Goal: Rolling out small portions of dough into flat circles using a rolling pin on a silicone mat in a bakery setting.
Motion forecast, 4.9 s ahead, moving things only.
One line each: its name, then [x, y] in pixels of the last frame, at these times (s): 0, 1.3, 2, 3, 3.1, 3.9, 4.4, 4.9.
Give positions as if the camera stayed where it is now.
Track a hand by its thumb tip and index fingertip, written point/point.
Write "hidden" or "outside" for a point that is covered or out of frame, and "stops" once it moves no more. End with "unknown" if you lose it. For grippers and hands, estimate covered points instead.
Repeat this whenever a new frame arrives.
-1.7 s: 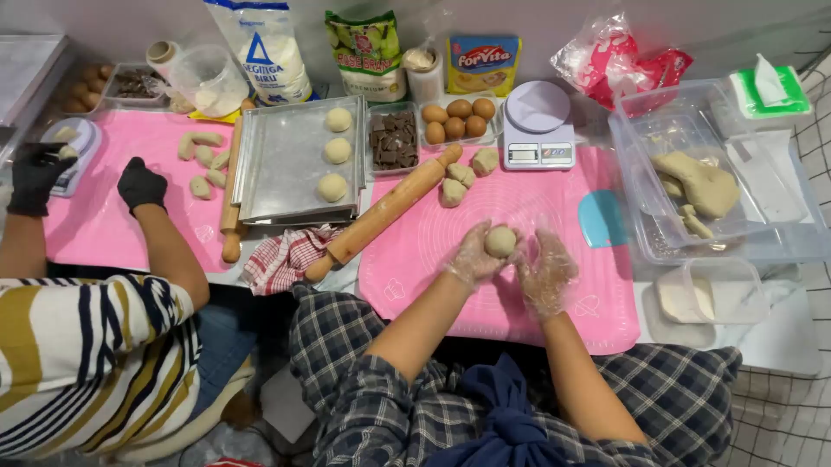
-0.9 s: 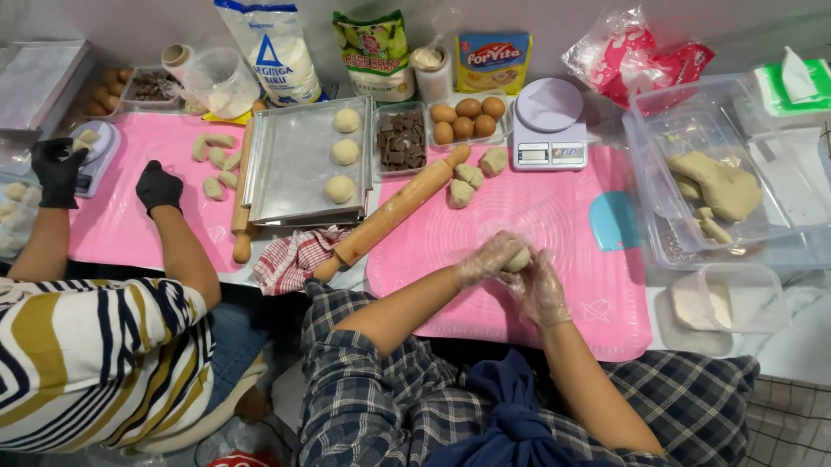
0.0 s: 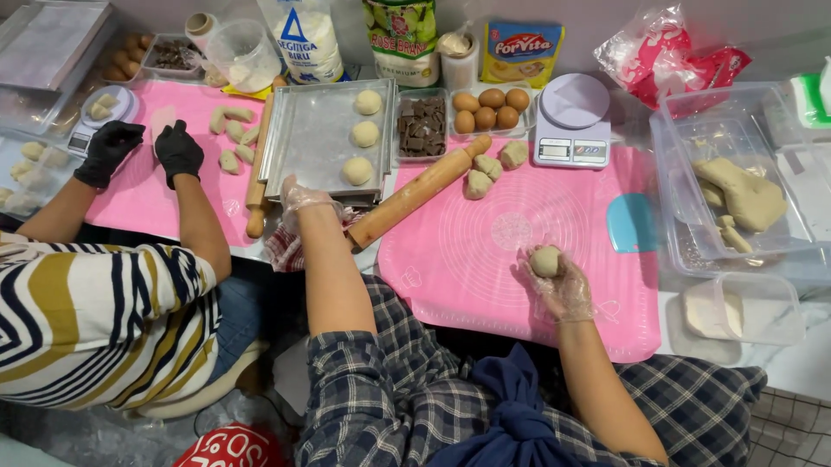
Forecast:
round dough ball: [545, 262] [628, 216] [582, 198] [582, 198] [582, 198] [460, 88] [320, 94] [337, 93]
metal baking tray with dough balls: [328, 139] [471, 157] [520, 217] [517, 215] [517, 216] [433, 134] [325, 133] [332, 135]
left hand: [287, 173]/[277, 190] [414, 197]/[411, 193] [456, 227]/[448, 215] [459, 224]/[450, 216] [458, 224]/[449, 216] [364, 201]/[356, 213] [329, 173]/[325, 179] [336, 192]/[330, 189]
right hand: [560, 251]/[547, 244] [650, 204]/[640, 192] [561, 224]/[579, 182] [580, 218]/[594, 182] [584, 216]/[598, 170] [670, 185]/[665, 178] [628, 192]/[627, 191] [616, 196]/[616, 195]

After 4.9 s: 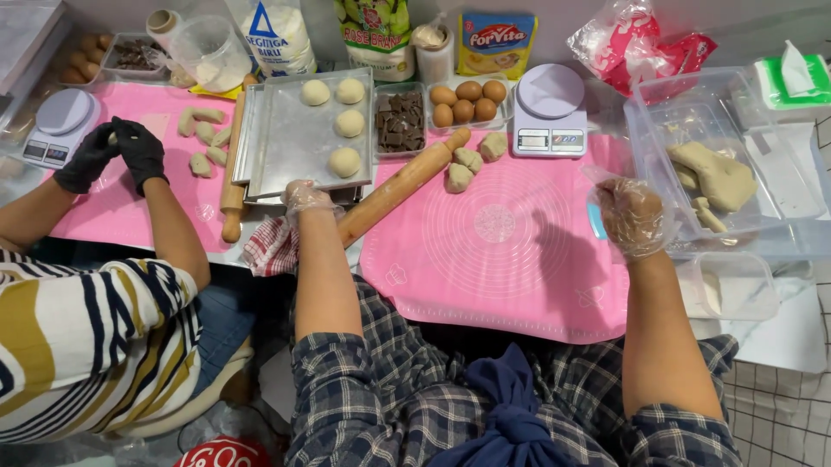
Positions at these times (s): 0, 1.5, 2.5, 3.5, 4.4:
round dough ball: [314, 92] [334, 96] stops
metal baking tray with dough balls: [312, 135] [329, 136] stops
small portion of dough: [492, 147] [495, 152] [599, 218] [548, 215] [548, 215]
left hand: [318, 194]/[312, 191] [470, 211]/[446, 181] [477, 206]/[450, 177] [529, 273]/[533, 230] [492, 226]/[494, 200]
right hand: [599, 187]/[599, 186] [503, 147]/[504, 149] [611, 174]/[624, 202] [755, 278]/[763, 296] [738, 308]/[744, 301]

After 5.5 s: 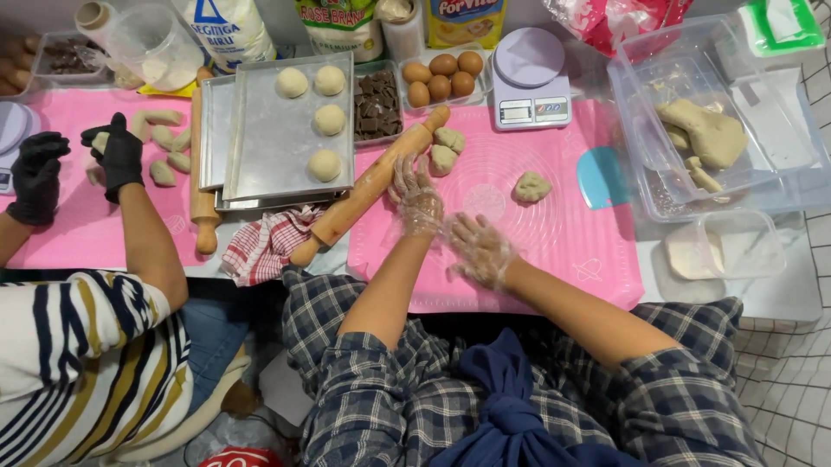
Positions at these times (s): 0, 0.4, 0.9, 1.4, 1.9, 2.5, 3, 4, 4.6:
small portion of dough: [530, 188] [530, 188] [530, 188] [538, 179] [511, 212] [523, 208] [516, 207] [522, 186] [507, 185]
left hand: [427, 174]/[423, 155] [428, 176]/[428, 157] [480, 205]/[474, 174] [475, 201]/[466, 173] [475, 199]/[467, 172] [475, 197]/[466, 170] [476, 198]/[467, 170] [474, 199]/[466, 171] [494, 189]/[495, 174]
right hand: [444, 275]/[445, 228] [445, 248]/[451, 202] [503, 223]/[508, 196] [530, 163]/[532, 178] [497, 185]/[500, 179] [500, 195]/[503, 190] [501, 186]/[504, 183] [552, 160]/[525, 178] [518, 172]/[506, 190]

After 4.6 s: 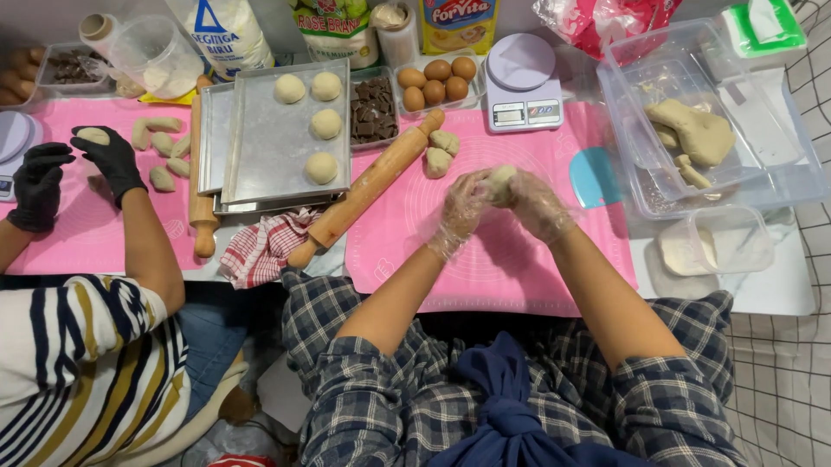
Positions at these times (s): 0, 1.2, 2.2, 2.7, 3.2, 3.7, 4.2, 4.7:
small portion of dough: [500, 184] [504, 191] [510, 201] [508, 208] [511, 202] [509, 206] [491, 178] [493, 189]
left hand: [488, 191]/[489, 176] [500, 196]/[489, 180] [502, 204]/[487, 184] [511, 221]/[496, 193] [524, 219]/[512, 187] [511, 210]/[498, 196] [482, 180]/[482, 166] [495, 176]/[494, 179]
right hand: [511, 172]/[500, 191] [494, 203]/[496, 184] [531, 152]/[514, 184] [504, 172]/[497, 191] [523, 160]/[502, 182] [525, 161]/[500, 185] [514, 170]/[514, 154] [484, 196]/[485, 185]

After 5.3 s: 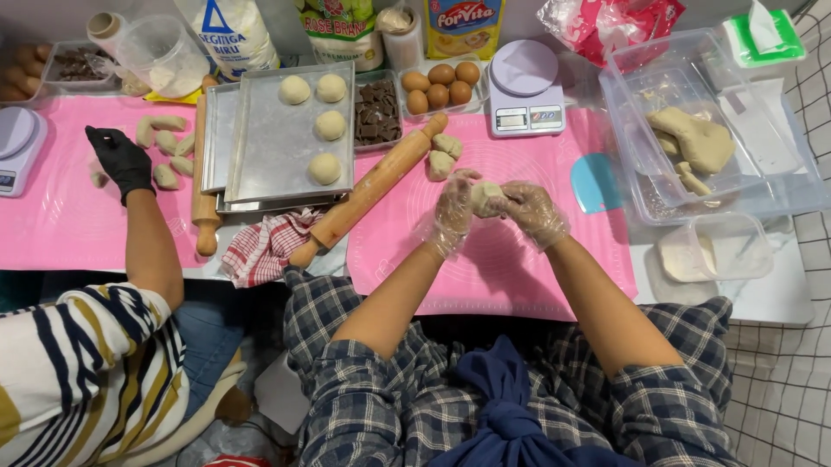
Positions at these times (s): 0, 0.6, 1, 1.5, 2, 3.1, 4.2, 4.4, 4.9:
small portion of dough: [487, 198] [493, 211] [486, 212] [486, 216] [490, 220] [499, 212] stops
long wooden rolling pin: [370, 191] [370, 191] [370, 191] [370, 191] [370, 191] [424, 190] [472, 223] [471, 220] [470, 197]
left hand: [478, 171]/[479, 183] [497, 188]/[478, 197] [482, 197]/[478, 191] [482, 234]/[485, 206] [469, 224]/[476, 197] [441, 208]/[425, 180] [473, 209]/[453, 216] [468, 206]/[452, 214] [458, 174]/[450, 190]
right hand: [484, 204]/[484, 191] [481, 220]/[483, 205] [496, 210]/[491, 200] [491, 238]/[489, 212] [484, 253]/[493, 197] [532, 182]/[538, 154] [511, 217]/[523, 215] [522, 208]/[531, 215] [518, 173]/[522, 184]

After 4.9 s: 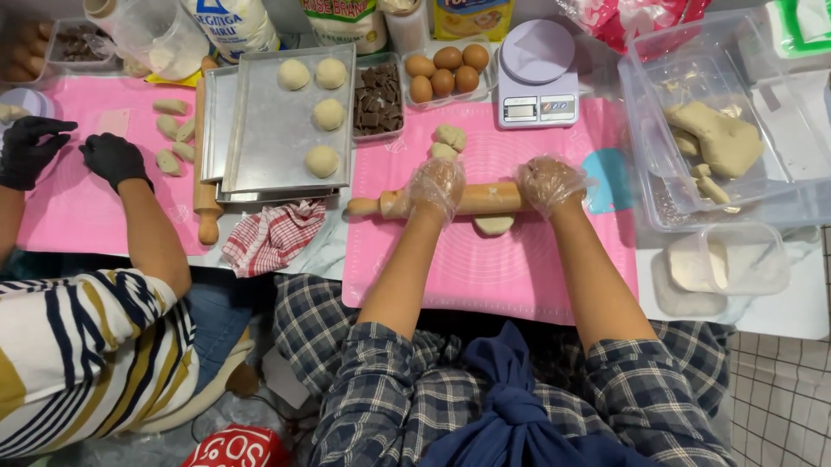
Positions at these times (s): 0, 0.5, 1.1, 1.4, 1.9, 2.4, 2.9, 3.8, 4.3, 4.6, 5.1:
small portion of dough: [493, 221] [493, 221] [493, 221] [493, 221] [493, 221] [493, 221] [493, 221] [534, 222] [497, 224] stops
long wooden rolling pin: [467, 200] [468, 197] [471, 215] [473, 216] [473, 202] [469, 213] [464, 212] [492, 198] [465, 206] [473, 213] [471, 224]
left hand: [461, 167]/[453, 183] [463, 169]/[452, 187] [480, 199]/[464, 207] [490, 205]/[470, 207] [479, 183]/[465, 190] [482, 212]/[470, 208] [466, 234]/[458, 192] [470, 230]/[470, 209] [469, 230]/[459, 202] [478, 240]/[475, 201] [476, 215]/[454, 217]
right hand: [522, 172]/[527, 181] [513, 161]/[525, 181] [519, 189]/[532, 202] [516, 213]/[531, 218] [529, 185]/[538, 191] [516, 208]/[526, 208] [531, 202]/[542, 182] [536, 219]/[536, 204] [560, 219]/[554, 211] [530, 174]/[540, 186] [526, 220]/[533, 213]

